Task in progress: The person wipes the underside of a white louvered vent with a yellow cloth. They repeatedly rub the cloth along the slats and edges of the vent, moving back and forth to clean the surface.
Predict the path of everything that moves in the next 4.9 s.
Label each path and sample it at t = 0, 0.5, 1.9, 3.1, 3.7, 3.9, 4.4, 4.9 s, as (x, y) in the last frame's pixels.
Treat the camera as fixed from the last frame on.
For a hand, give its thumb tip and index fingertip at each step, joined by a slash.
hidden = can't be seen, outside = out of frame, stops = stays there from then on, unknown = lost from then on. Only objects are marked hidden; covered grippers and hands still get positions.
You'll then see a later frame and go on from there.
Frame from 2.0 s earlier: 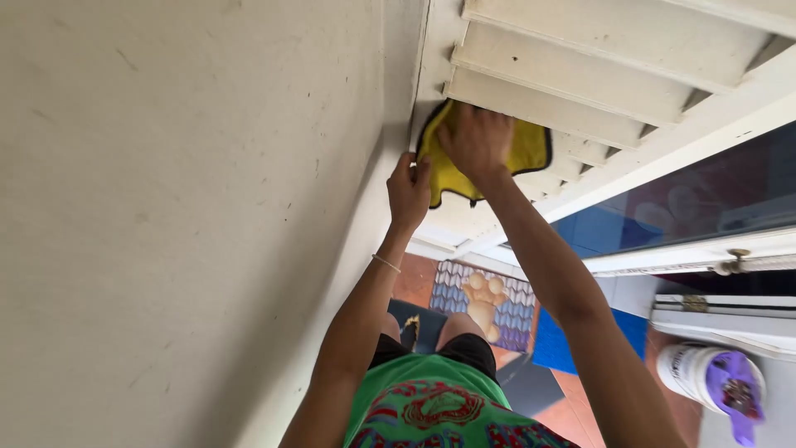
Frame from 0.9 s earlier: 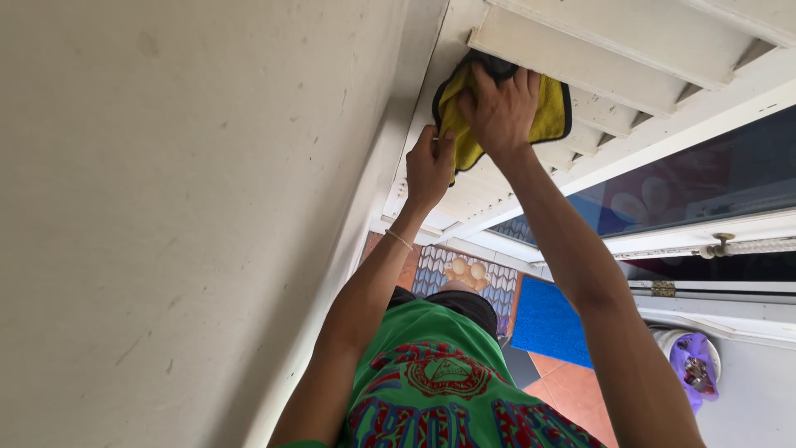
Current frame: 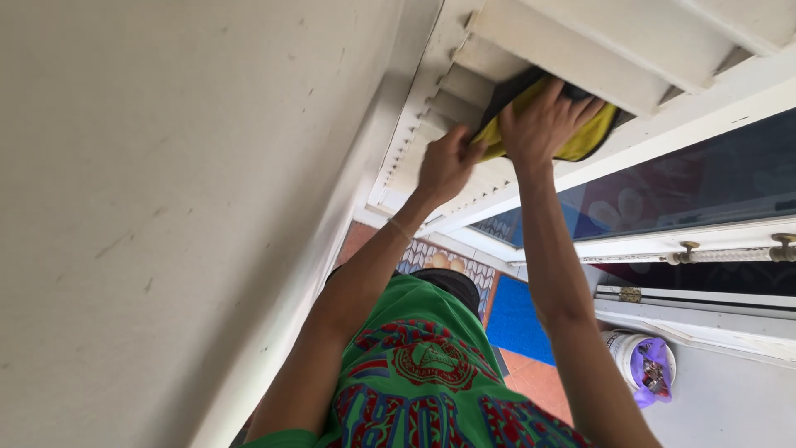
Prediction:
yellow cloth with dark gray backing: (545, 118) (461, 127) (584, 164) (584, 160) (591, 160) (583, 161) (574, 166) (492, 196)
left hand: (489, 143)/(476, 148) (439, 125)/(431, 96) (597, 151)/(632, 111) (584, 159)/(624, 121) (628, 139)/(621, 115) (586, 165)/(623, 130) (579, 155)/(606, 114) (467, 172)/(462, 169)
right hand: (507, 92)/(549, 83) (484, 138)/(491, 121) (573, 183)/(575, 180) (574, 172)/(571, 168) (584, 173)/(585, 175) (580, 172)/(574, 172) (576, 174)/(585, 176) (517, 194)/(529, 197)

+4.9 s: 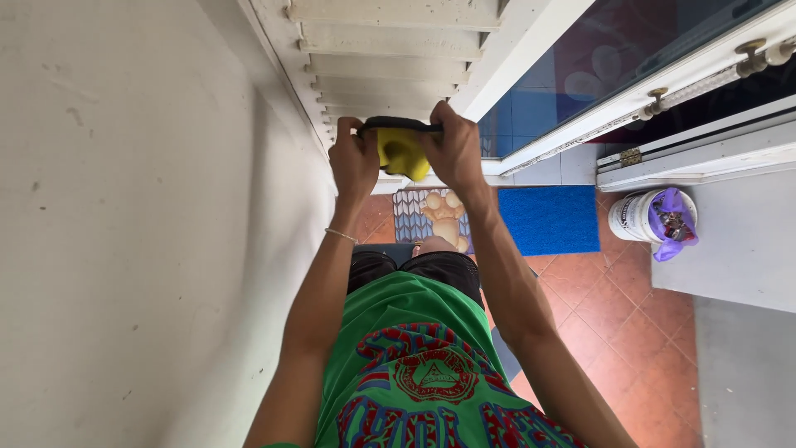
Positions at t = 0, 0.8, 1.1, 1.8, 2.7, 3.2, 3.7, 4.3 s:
yellow cloth with dark gray backing: (402, 146) (437, 53) (448, 62) (465, 64) (495, 62) (436, 149) outside outside
left hand: (369, 131)/(364, 130) (486, 30)/(480, 38) (497, 40)/(480, 45) (475, 58)/(461, 43) (512, 63)/(502, 11) (408, 106)/(381, 96) outside outside
right hand: (425, 134)/(436, 133) (493, 86)/(494, 102) (494, 96)/(488, 105) (485, 95)/(490, 112) (545, 81)/(531, 86) (468, 128)/(458, 137) outside outside

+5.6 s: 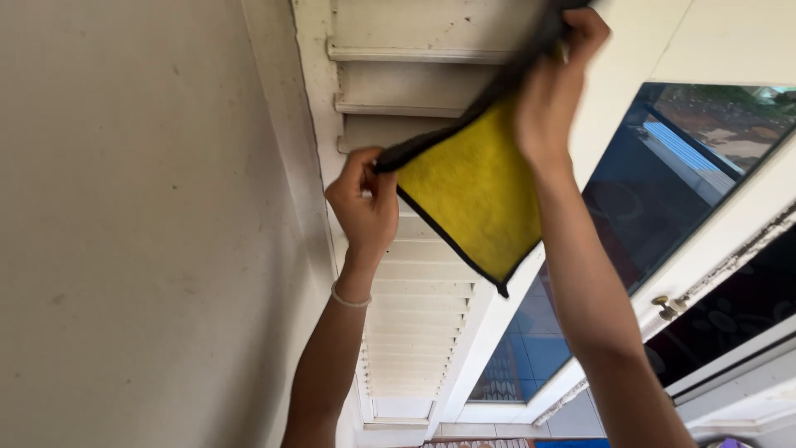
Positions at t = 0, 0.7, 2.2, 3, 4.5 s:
yellow cloth with dark gray backing: (475, 174) (389, 124) (452, 176) (437, 169) (406, 170)
left hand: (388, 162)/(392, 158) (340, 152)/(344, 156) (379, 170)/(381, 171) (362, 189)/(367, 191) (356, 178)/(362, 180)
right hand: (548, 76)/(568, 20) (368, 60)/(340, 22) (410, 119)/(464, 66) (412, 114)/(470, 67) (427, 95)/(399, 67)

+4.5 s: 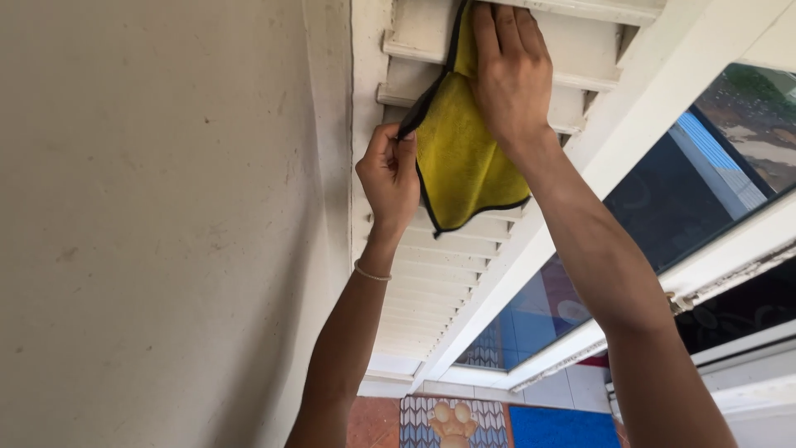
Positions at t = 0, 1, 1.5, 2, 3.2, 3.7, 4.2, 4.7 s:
yellow cloth with dark gray backing: (466, 131) (514, 146) (524, 151) (433, 128) (415, 133) (417, 142) (414, 133) (405, 166)
left hand: (411, 133)/(416, 136) (457, 157)/(460, 159) (471, 162)/(472, 168) (380, 112)/(391, 122) (377, 145)/(384, 155) (377, 148)/(387, 148) (374, 151)/(384, 159) (367, 169)/(376, 173)
right hand: (503, 46)/(480, 6) (571, 76)/(582, 45) (570, 77)/(598, 44) (463, 44)/(452, 17) (418, 38)/(400, 23) (416, 37)/(397, 4) (427, 40)/(407, 24) (400, 107)/(414, 65)

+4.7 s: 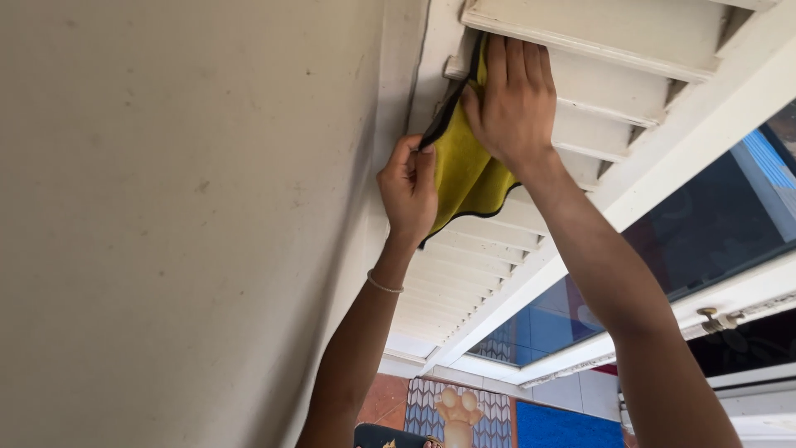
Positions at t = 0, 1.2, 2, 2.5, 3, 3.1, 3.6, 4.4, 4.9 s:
yellow cloth with dark gray backing: (468, 147) (466, 135) (479, 145) (476, 140) (469, 143) (469, 144) (460, 133) (526, 162) (474, 152)
left hand: (429, 146)/(438, 151) (427, 155)/(435, 163) (446, 160)/(451, 171) (440, 171)/(447, 177) (420, 187)/(427, 194) (421, 190)/(427, 197) (424, 182)/(431, 186) (465, 187)/(463, 190) (433, 168)/(425, 165)
right hand: (468, 84)/(492, 40) (472, 83)/(464, 50) (457, 82)/(473, 42) (463, 84)/(470, 40) (466, 79)/(470, 46) (475, 83)/(464, 63) (429, 85)/(472, 48) (489, 97)/(551, 51) (484, 107)/(469, 101)

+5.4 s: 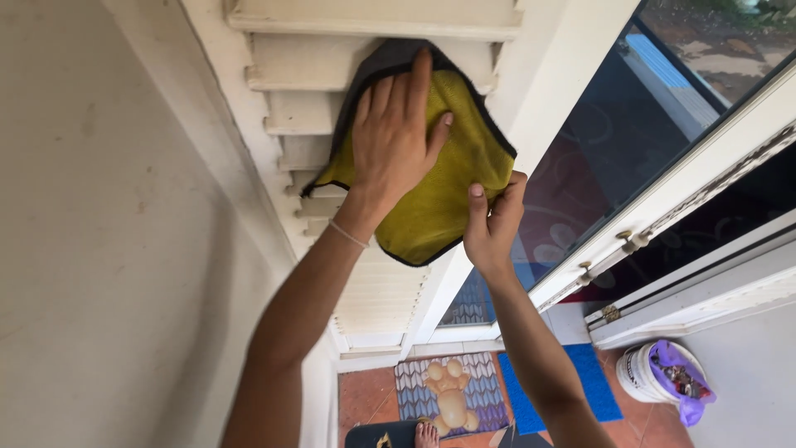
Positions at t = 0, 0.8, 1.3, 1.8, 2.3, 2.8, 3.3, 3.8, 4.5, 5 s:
yellow cloth with dark gray backing: (425, 156) (444, 144) (324, 153) (293, 151) (343, 187) (412, 162) (427, 186) (450, 185) (435, 184) (343, 184)
left hand: (451, 110)/(425, 54) (497, 110)/(467, 54) (334, 115)/(258, 79) (315, 97)/(238, 52) (371, 160)/(328, 116) (478, 137)/(421, 135) (457, 169)/(456, 115) (435, 155)/(466, 124) (444, 144)/(475, 113) (374, 122)/(329, 122)
right hand: (478, 188)/(489, 185) (509, 184)/(509, 186) (411, 197)/(409, 189) (370, 194)/(369, 185) (413, 191)/(407, 185) (479, 197)/(476, 192) (486, 222)/(479, 216) (500, 227)/(492, 221) (481, 221)/(474, 214) (416, 215)/(409, 211)

